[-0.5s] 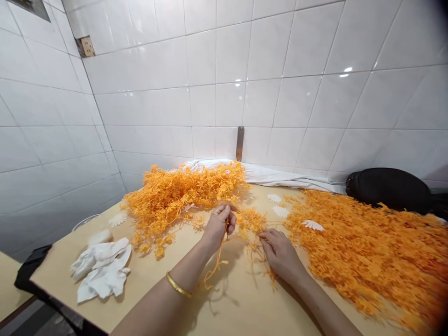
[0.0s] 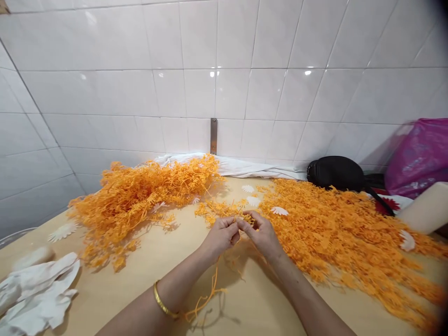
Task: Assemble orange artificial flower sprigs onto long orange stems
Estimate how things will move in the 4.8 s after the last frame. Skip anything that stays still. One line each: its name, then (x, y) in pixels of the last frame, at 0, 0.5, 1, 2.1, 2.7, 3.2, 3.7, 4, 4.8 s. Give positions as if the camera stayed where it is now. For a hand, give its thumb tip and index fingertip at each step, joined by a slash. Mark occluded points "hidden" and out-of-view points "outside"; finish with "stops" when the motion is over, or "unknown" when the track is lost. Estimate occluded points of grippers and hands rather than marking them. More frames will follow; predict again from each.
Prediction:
long orange branching stem: (216, 266) (223, 275) (216, 277) (223, 289) (219, 293) (214, 280) (209, 266) (207, 262) (227, 254)
left hand: (245, 220)/(243, 232) (246, 224)/(250, 237) (242, 227)/(243, 239) (246, 235)/(248, 242) (247, 241)/(249, 252) (231, 220)/(232, 230) (207, 203)/(205, 225) (207, 205)/(207, 219) (222, 217)/(224, 221)
right hand: (242, 219)/(243, 218) (274, 202)/(270, 210) (253, 211)/(252, 211) (298, 208)/(301, 207) (241, 233)/(244, 241) (304, 215)/(308, 212) (248, 219)/(250, 213) (224, 234)/(223, 235) (227, 226)/(226, 231)

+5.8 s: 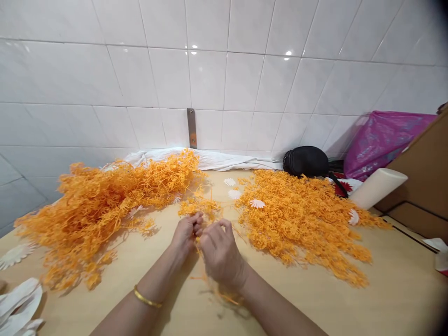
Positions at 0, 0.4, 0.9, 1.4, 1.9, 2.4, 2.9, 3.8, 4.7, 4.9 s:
long orange branching stem: (203, 257) (186, 264) (139, 287) (170, 276) (174, 268) (174, 270) (179, 263) (177, 260) (181, 264) (183, 265)
left hand: (203, 213)/(200, 216) (195, 220)/(195, 221) (162, 230)/(159, 236) (197, 224)/(193, 230) (206, 234)/(200, 237) (203, 227)/(199, 236) (203, 222)/(204, 227) (197, 221)/(195, 225) (212, 230)/(214, 231) (210, 229)/(208, 236)
right hand: (203, 244)/(198, 249) (284, 235)/(282, 227) (248, 244)/(247, 230) (237, 228)/(233, 221) (205, 221)/(205, 210) (202, 222)/(204, 218) (209, 212)/(211, 217) unknown

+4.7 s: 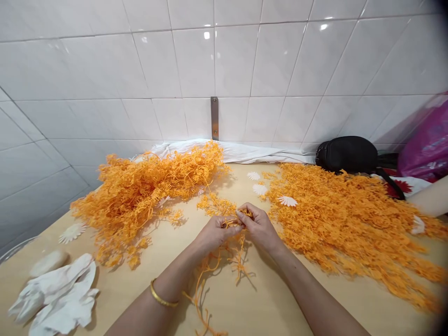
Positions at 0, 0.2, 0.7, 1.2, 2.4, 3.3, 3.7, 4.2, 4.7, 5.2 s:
long orange branching stem: (214, 259) (215, 260) (220, 259) (213, 257) (212, 259) (216, 259) (217, 261) (208, 272) (220, 259) (216, 262)
left hand: (244, 228)/(244, 229) (240, 227)/(238, 233) (245, 219)/(239, 226) (227, 214)/(222, 221) (235, 221)/(229, 230) (239, 224)/(239, 230) (242, 220)/(238, 227) (243, 228)/(239, 233) (232, 211)/(227, 220) (233, 216)/(227, 226)
right hand: (238, 213)/(237, 219) (235, 218)/(234, 223) (249, 204)/(249, 211) unknown

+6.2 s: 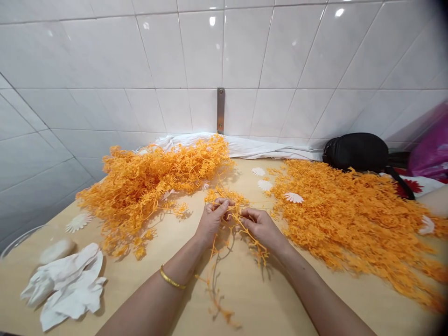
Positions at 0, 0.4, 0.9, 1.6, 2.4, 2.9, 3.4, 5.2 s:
long orange branching stem: (223, 246) (227, 251) (226, 249) (222, 251) (224, 249) (226, 255) (224, 267) outside
left hand: (230, 201)/(234, 205) (242, 216)/(239, 217) (239, 212)/(236, 215) (244, 213)/(243, 221) (242, 215)/(235, 225) (235, 208)/(241, 232) (237, 233)/(229, 213) outside
right hand: (240, 220)/(236, 223) (248, 216)/(241, 210) (241, 219)/(236, 218) (241, 212)/(242, 211) (292, 192)/(292, 196) (321, 206)/(319, 199) (266, 202)/(268, 206) unknown

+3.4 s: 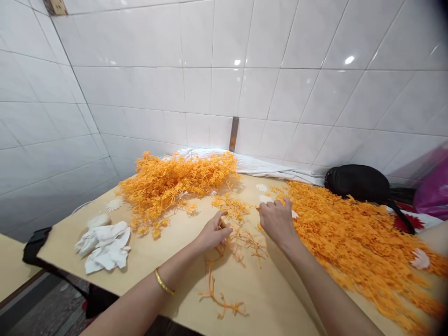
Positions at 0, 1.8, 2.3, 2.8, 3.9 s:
long orange branching stem: (221, 257) outside hidden hidden hidden
left hand: (235, 230)/(231, 215) (294, 310)/(287, 313) unknown

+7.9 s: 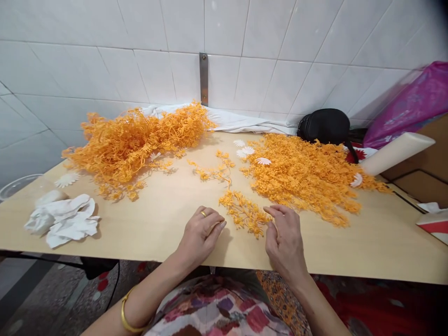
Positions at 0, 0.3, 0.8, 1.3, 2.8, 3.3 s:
leafy orange flower stem: (245, 213) (243, 211) (249, 217) (246, 216) (238, 206) (230, 202)
left hand: (223, 223)/(227, 226) (235, 224)/(237, 231) (248, 222)/(255, 218) (252, 215)/(249, 212) (244, 202)/(242, 203) (240, 198)/(234, 202)
right hand: (272, 224)/(265, 211) (254, 233)/(255, 229) (270, 223)/(269, 229) (264, 225)/(258, 231) (240, 209)/(243, 216) (261, 204)/(262, 200)

